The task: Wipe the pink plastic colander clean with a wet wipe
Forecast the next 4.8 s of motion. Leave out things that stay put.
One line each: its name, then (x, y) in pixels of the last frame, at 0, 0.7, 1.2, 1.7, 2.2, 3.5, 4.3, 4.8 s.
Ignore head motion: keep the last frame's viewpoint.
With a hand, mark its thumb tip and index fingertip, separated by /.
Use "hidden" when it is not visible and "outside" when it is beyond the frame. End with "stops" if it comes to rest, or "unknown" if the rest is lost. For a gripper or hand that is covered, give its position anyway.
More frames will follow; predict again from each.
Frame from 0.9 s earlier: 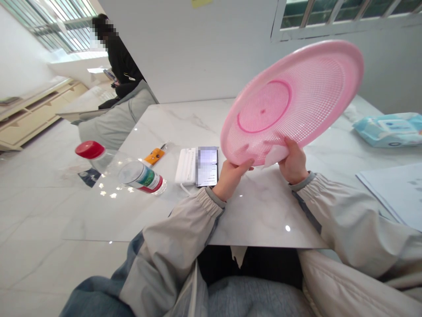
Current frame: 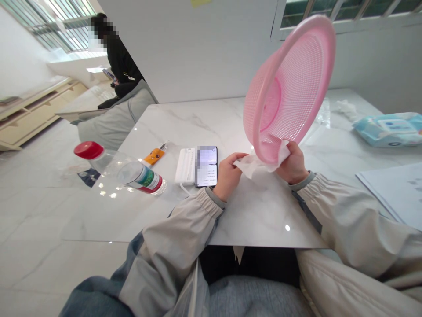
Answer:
pink plastic colander: (288, 92) (287, 93) (287, 95) (295, 86) (285, 97) (294, 92) (263, 107) (261, 112)
white wet wipe: (260, 164) (252, 167) (252, 172) (248, 165) (239, 163) (230, 171) (239, 164) (238, 156)
left hand: (250, 164)/(249, 157) (246, 155)/(248, 155) (254, 164)/(255, 159) (245, 155)/(255, 153) (240, 153)/(252, 148) (238, 159)/(239, 153) (249, 163)/(247, 155) (246, 156)/(244, 146)
right hand: (281, 136)/(268, 136) (278, 139)/(268, 135) (286, 136)/(274, 135) (288, 133)/(268, 133) (282, 137)/(269, 135) (292, 135)/(279, 129) (267, 147)/(270, 130) (269, 144)/(266, 135)

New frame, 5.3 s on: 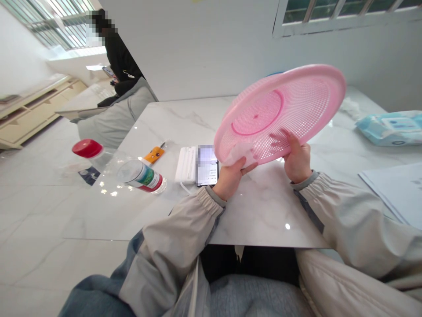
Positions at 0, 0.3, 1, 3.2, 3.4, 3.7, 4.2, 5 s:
pink plastic colander: (277, 114) (277, 113) (277, 114) (275, 115) (273, 115) (266, 113) (266, 110) (289, 101)
white wet wipe: (239, 156) (241, 157) (242, 157) (250, 166) (251, 166) (251, 167) (247, 162) (244, 156)
left hand: (248, 156)/(246, 144) (249, 157)/(247, 146) (250, 156)/(245, 142) (260, 167)/(256, 160) (259, 165)/(256, 163) (258, 164)/(255, 173) (255, 162)/(253, 180) (248, 149)/(245, 163)
right hand: (288, 130)/(280, 130) (285, 131)/(278, 130) (281, 133)/(272, 132) (270, 143)/(261, 140) (265, 144)/(255, 143) (268, 144)/(257, 142) (266, 150)/(253, 148) (273, 144)/(268, 136)

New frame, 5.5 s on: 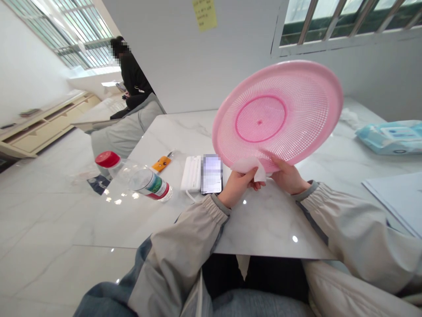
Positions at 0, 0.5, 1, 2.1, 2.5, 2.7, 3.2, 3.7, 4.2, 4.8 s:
pink plastic colander: (276, 118) (288, 126) (288, 130) (295, 131) (294, 128) (290, 127) (283, 125) (297, 140) (285, 129) (283, 126)
white wet wipe: (251, 168) (247, 166) (245, 165) (247, 168) (245, 164) (244, 164) (244, 164) (247, 165) (250, 167) (251, 164)
left hand: (261, 164)/(262, 177) (253, 164)/(252, 179) (251, 164)/(250, 177) (254, 163)/(253, 179) (251, 162)/(249, 177) (251, 162)/(250, 179) (252, 162)/(251, 178) (250, 167)/(250, 181) (260, 165)/(259, 177) (258, 165)/(257, 176)

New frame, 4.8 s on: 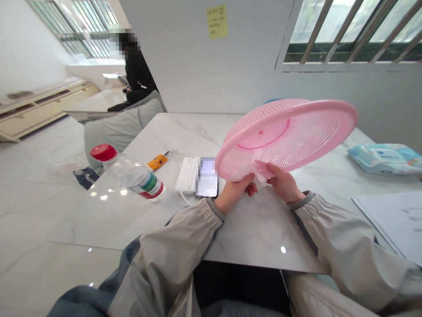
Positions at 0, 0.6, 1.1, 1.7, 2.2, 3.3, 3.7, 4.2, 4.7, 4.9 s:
pink plastic colander: (284, 137) (288, 140) (285, 143) (282, 142) (282, 143) (259, 129) (276, 135) (293, 141) (271, 132) (274, 134)
white wet wipe: (249, 172) (247, 175) (237, 170) (244, 173) (247, 174) (248, 177) (247, 175) (254, 171) (262, 167) (261, 170)
left hand: (257, 173)/(255, 184) (255, 177)/(249, 187) (245, 164)/(247, 183) (249, 172)/(249, 181) (248, 173)/(249, 183) (249, 174)/(242, 183) (253, 173)/(245, 183) (253, 168)/(247, 185) (245, 164)/(241, 184) (251, 169)/(247, 186)
right hand: (266, 163)/(260, 164) (285, 153)/(280, 149) (285, 154)/(278, 150) (272, 158)/(259, 155) (266, 162)/(255, 162) (250, 190)/(248, 195) (252, 181)/(251, 187) (254, 170)/(256, 180) (259, 168)/(263, 178) (257, 170)/(260, 178)

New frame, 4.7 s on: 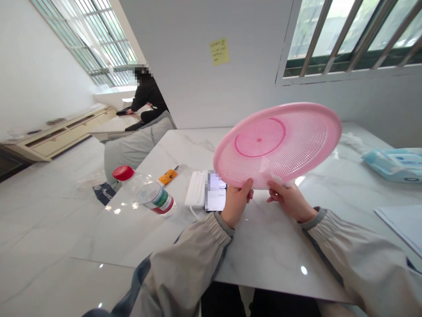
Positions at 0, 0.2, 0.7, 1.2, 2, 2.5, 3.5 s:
pink plastic colander: (276, 144) (279, 147) (298, 145) (310, 156) (280, 147) (267, 143) (227, 134)
white wet wipe: (270, 180) (269, 183) (291, 176) (285, 179) (277, 183) (274, 184) (267, 172)
left hand: (252, 178)/(250, 197) (259, 182)/(256, 199) (247, 175)/(247, 201) (263, 198)/(260, 211) (261, 189)/(260, 210) (262, 186)/(261, 203) (246, 175)/(251, 189)
right hand: (266, 181)/(272, 190) (265, 183)/(269, 191) (287, 169)/(286, 180) (299, 166)/(292, 168) (280, 170)/(274, 170) (273, 175)/(269, 183) (281, 170)/(286, 168)

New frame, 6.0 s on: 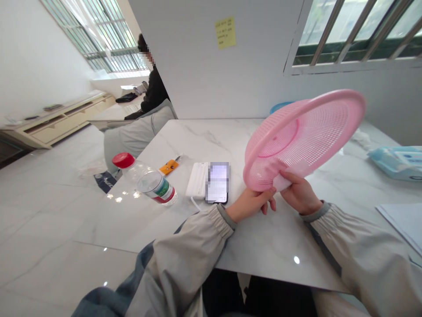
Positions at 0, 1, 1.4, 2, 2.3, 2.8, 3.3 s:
pink plastic colander: (300, 139) (294, 139) (292, 137) (297, 138) (306, 141) (301, 139) (310, 140)
left hand: (278, 186)/(273, 207) (269, 182)/(266, 201) (263, 175)/(262, 196) (266, 180)/(264, 199) (264, 180)/(263, 199) (265, 179)/(263, 198) (268, 179)/(264, 199)
right hand: (279, 168)/(274, 161) (278, 169)/(276, 165) (281, 169)/(282, 164) (282, 168)/(286, 161) (281, 167)/(282, 162) (281, 168)/(282, 161) (278, 170)/(278, 165)

